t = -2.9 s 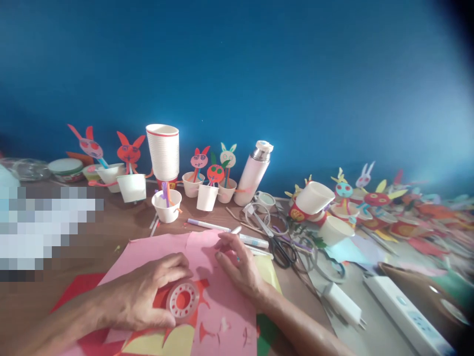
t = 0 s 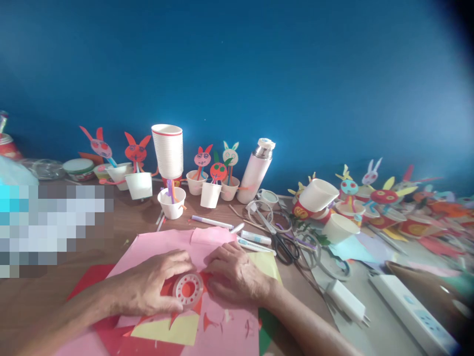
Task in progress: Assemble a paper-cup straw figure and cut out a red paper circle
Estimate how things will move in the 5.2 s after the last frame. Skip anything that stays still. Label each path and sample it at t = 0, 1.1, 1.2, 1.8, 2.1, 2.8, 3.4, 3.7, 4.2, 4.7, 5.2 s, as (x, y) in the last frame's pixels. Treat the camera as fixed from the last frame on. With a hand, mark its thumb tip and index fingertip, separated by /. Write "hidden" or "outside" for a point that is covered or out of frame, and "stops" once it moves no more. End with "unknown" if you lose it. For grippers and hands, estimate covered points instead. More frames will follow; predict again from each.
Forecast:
small tape roll with white perforated core: (188, 289) (186, 288) (187, 288) (184, 290) (180, 292) (193, 271) (184, 283) (174, 300) (175, 303) (172, 306) (171, 306)
red paper scrap with scalloped edges: (170, 297) (170, 297) (170, 297) (170, 297) (161, 308) (176, 298) (187, 281) stops
left hand: (180, 306)/(196, 288) (166, 281)/(170, 278) (163, 273)/(161, 282) (164, 274)/(162, 282) (161, 275)/(158, 286) (161, 279)/(175, 278) (177, 253)/(189, 259) (174, 256)/(189, 262) (173, 257)/(189, 261) (172, 257)/(187, 262) (180, 264)/(188, 266)
right hand: (212, 284)/(206, 275) (184, 318)/(192, 279) (184, 319)/(193, 279) (181, 319)/(189, 281) (180, 320)/(184, 281) (198, 289)/(199, 261) (188, 301)/(195, 270) (174, 321)/(187, 288) (176, 325)/(184, 287) (172, 332)/(181, 290) (170, 334)/(181, 292)

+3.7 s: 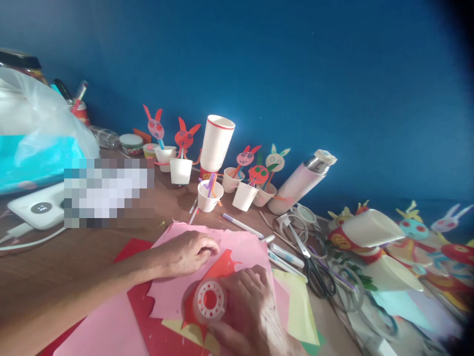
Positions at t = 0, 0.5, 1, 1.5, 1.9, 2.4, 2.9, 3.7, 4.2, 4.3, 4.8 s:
left hand: (207, 251)/(221, 261) (206, 251)/(220, 259) (205, 250)/(218, 260) (214, 261)/(220, 266) (201, 300)/(223, 277) (206, 319)/(215, 294) (204, 320)/(207, 300) (201, 309)/(211, 292) (196, 309)/(210, 288) (196, 309)/(210, 289) (192, 311)/(211, 287)
right hand: (213, 325)/(219, 290) (207, 325)/(216, 287) (202, 331)/(213, 289) (200, 332)/(212, 291) (198, 334)/(211, 288) (210, 325)/(218, 292) (241, 280)/(235, 277) (229, 295)/(230, 295) stops

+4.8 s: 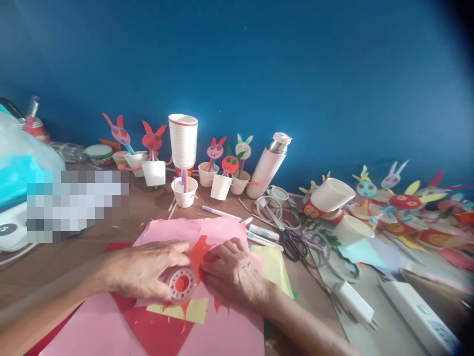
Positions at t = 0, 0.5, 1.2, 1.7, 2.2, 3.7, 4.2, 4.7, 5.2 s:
small tape roll with white perforated core: (181, 284) (180, 284) (180, 285) (180, 285) (180, 285) (174, 290) (180, 283) (181, 279) (197, 252)
left hand: (171, 293)/(191, 272) (172, 292)/(189, 272) (171, 294)/(181, 283) (173, 299)/(181, 284) (172, 295)/(180, 285) (171, 277)/(183, 273) (177, 296)/(185, 281) (171, 286)/(185, 273) (194, 259)/(205, 243)
right hand: (208, 275)/(207, 273) (208, 273)/(206, 273) (209, 274)/(204, 272) (210, 273)/(206, 274) (192, 304)/(186, 294) (194, 305)/(177, 297) (196, 305)/(189, 294) (202, 310)/(213, 312) (202, 313)/(213, 313)

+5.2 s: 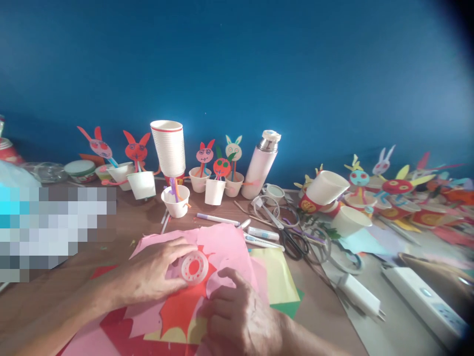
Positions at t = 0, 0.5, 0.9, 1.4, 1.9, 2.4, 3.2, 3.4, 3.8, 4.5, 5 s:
left hand: (191, 276)/(202, 255) (197, 275)/(205, 267) (200, 274)/(206, 262) unknown
right hand: (205, 336)/(217, 333) (204, 335)/(214, 332) (204, 333)/(217, 333) (204, 339)/(216, 331) (204, 337)/(216, 331) (206, 327)/(208, 324) (202, 332)/(208, 322) (203, 330)/(208, 322) (203, 333)/(210, 327) (209, 309)/(205, 305) (208, 297)/(209, 302)

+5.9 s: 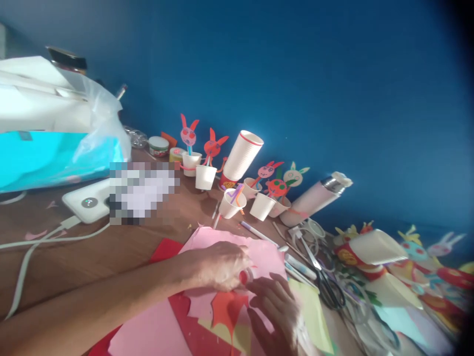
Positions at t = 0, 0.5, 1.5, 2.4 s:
small tape roll with white perforated core: (245, 278) (251, 277) stops
left hand: (244, 289)/(244, 284) (259, 288)/(256, 287) (262, 284)/(267, 285) (256, 287)/(258, 282)
right hand: (256, 304)/(252, 308) (271, 336)/(267, 333) (253, 354)/(258, 337) (256, 351)/(259, 339)

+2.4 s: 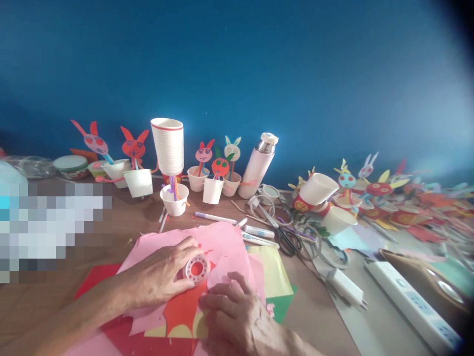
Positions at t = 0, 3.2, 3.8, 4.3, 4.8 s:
right hand: (206, 337)/(209, 323) (241, 254)/(238, 243) (291, 207)/(287, 207) (284, 212)/(281, 213) (282, 212)/(278, 214)

